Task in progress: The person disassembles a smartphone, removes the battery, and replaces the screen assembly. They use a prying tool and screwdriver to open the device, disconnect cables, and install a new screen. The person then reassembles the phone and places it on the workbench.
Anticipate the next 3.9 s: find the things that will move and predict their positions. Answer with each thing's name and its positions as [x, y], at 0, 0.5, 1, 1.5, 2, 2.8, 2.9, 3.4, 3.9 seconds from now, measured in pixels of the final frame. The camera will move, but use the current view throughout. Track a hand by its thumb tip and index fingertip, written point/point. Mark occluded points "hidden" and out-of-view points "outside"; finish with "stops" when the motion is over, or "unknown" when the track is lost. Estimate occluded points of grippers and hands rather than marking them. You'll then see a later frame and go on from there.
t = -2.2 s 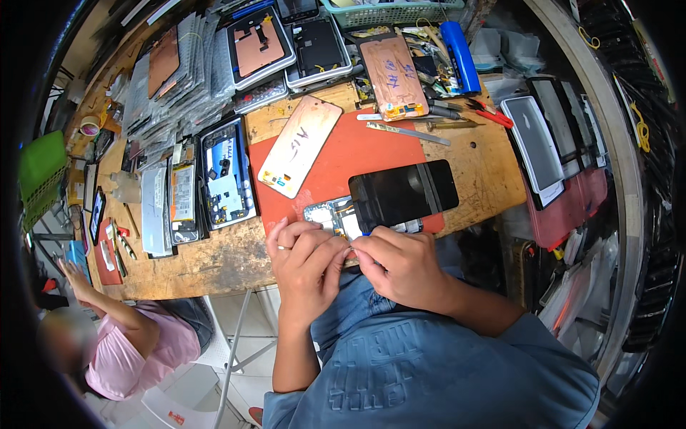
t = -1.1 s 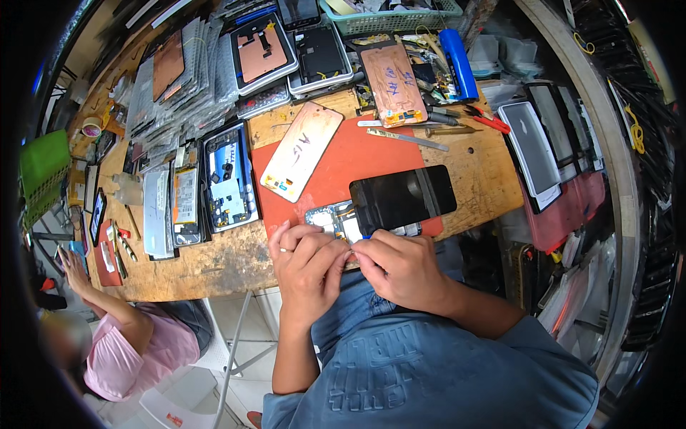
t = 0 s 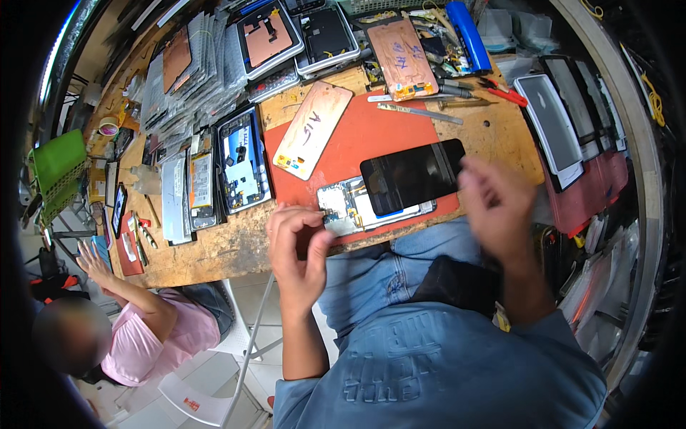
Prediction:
phone screen with glossy black front and copper back: [414, 176] [414, 176] [414, 176] [409, 180] [403, 176] [449, 217] [444, 222] [435, 226] [308, 142]
left hand: [332, 227]/[321, 223] [333, 216]/[331, 210] [325, 213]/[324, 209] [315, 215]/[315, 211] [377, 198]/[364, 176] [378, 191]/[378, 171] [381, 199]/[386, 187] [375, 204]/[378, 193] [250, 174]/[246, 156]
right hand: [465, 175]/[466, 163] [487, 120]/[487, 115] [485, 123]/[486, 121] [415, 202]/[404, 145] [400, 195]/[389, 165] [488, 170]/[399, 181] [485, 181]/[395, 190] [466, 184]/[385, 202] [449, 142]/[420, 140]

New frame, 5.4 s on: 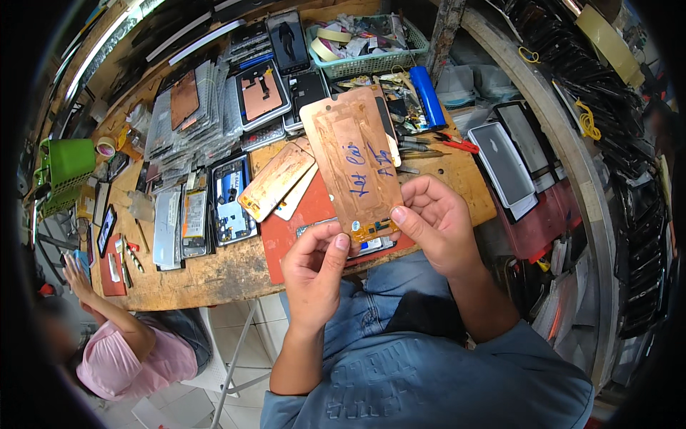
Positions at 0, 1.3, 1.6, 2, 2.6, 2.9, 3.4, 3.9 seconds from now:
copper-backed phone screen with two lines of blue writing: [353, 163] [340, 185] [343, 180] [342, 186] [382, 204] [407, 195] [393, 208] [433, 190]
opened smartphone body with battery: [352, 242] [352, 242] [352, 242] [352, 242] [352, 242] [354, 242] [315, 263] [309, 260]
left hand: [341, 239]/[342, 223] [346, 251]/[319, 232] [339, 250]/[318, 231] [333, 248]/[324, 233] [305, 221]/[305, 204] [359, 249]/[353, 217] [324, 293]/[336, 237] [276, 289]/[274, 275]
right hand: [393, 210]/[392, 197] [368, 239]/[373, 229] [368, 239]/[376, 229] [368, 233]/[373, 226] [368, 240]/[359, 247] [389, 226]/[381, 232] [408, 228]/[404, 199] [449, 199]/[396, 200]

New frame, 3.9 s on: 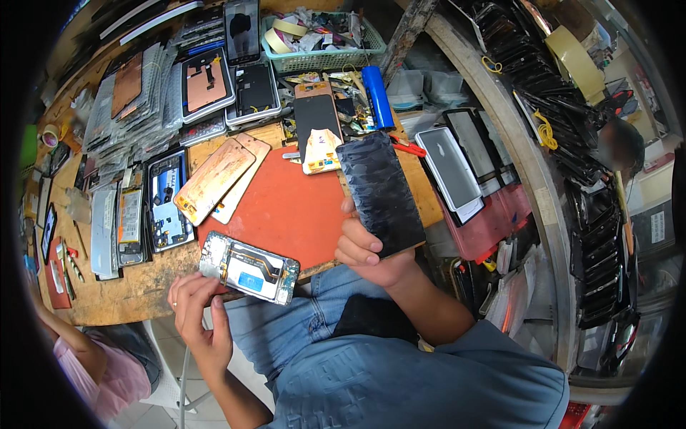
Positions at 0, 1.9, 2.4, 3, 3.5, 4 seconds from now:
copper-backed phone screen with two lines of blue writing: [381, 194] [356, 206] [359, 204] [315, 221] stops
right hand: [397, 204]/[340, 204] [358, 219]/[310, 216] [374, 210]/[315, 215] [354, 205]/[353, 192] [367, 203]/[365, 201] [360, 204]/[357, 202]

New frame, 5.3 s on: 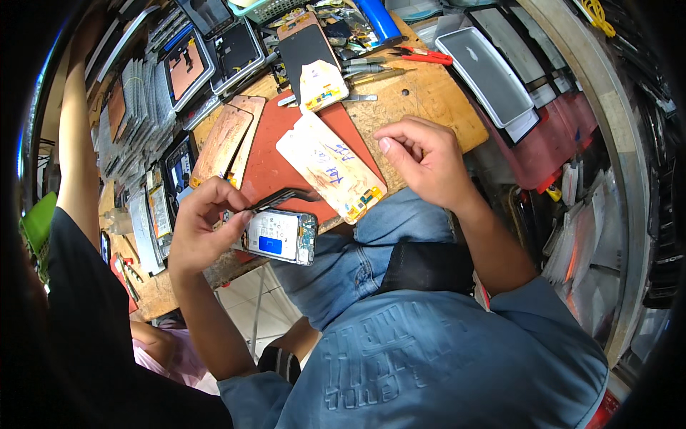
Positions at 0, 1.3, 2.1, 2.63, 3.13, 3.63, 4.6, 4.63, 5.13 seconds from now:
black flex ribbon cable: [283, 195] [344, 154] [340, 163] [341, 165] [340, 163] [344, 157] [351, 169] [351, 171] [345, 159]
left hand: [247, 217]/[242, 210] [344, 209]/[342, 189] [364, 211]/[362, 197] [365, 209]/[362, 195] [362, 208]/[360, 195] [355, 208]/[352, 195] [358, 214]/[356, 198] stops
right hand: [381, 144]/[379, 141] [383, 185]/[378, 170] [380, 202]/[376, 191] [382, 203]/[378, 194] [379, 200]/[379, 191] [376, 201]/[378, 191] [380, 204]/[378, 194] [380, 203]/[377, 194] [381, 205]/[385, 191]

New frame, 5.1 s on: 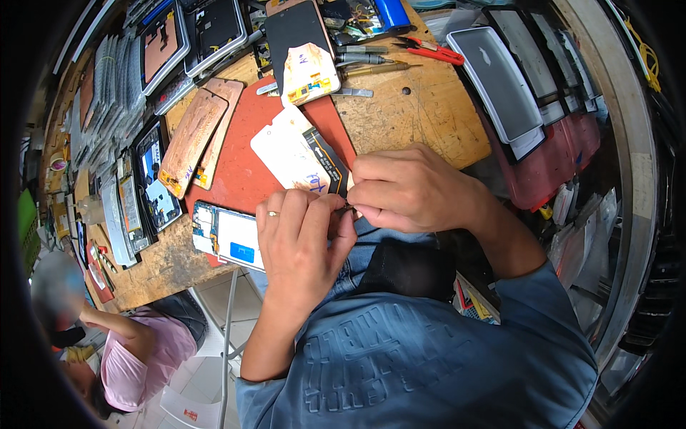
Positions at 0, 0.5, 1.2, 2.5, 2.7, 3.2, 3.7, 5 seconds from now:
copper-backed phone screen with two lines of blue writing: [301, 159] [301, 159] [301, 159] [301, 159] [316, 169] [290, 225] [368, 178] [299, 198]
opened smartphone body with battery: [239, 237] [239, 237] [239, 237] [239, 237] [239, 237] [239, 237] [266, 220] [268, 211]
black flex ribbon cable: [329, 162] [333, 164] [351, 150] [358, 132] [339, 145] [293, 194] [317, 130] [256, 202]
left hand: [342, 219]/[336, 203] [344, 214]/[339, 202] [367, 205]/[355, 196] [369, 187]/[363, 175] [371, 201]/[358, 189] [332, 262]/[323, 254] [258, 247]/[214, 195] [262, 235]/[241, 211]
right hand: [365, 214]/[371, 201] [365, 215]/[371, 202] [381, 191]/[376, 188] [394, 182]/[386, 168] [387, 209]/[359, 155] [345, 219]/[304, 211] [381, 140]/[337, 111] [291, 197]/[278, 192]

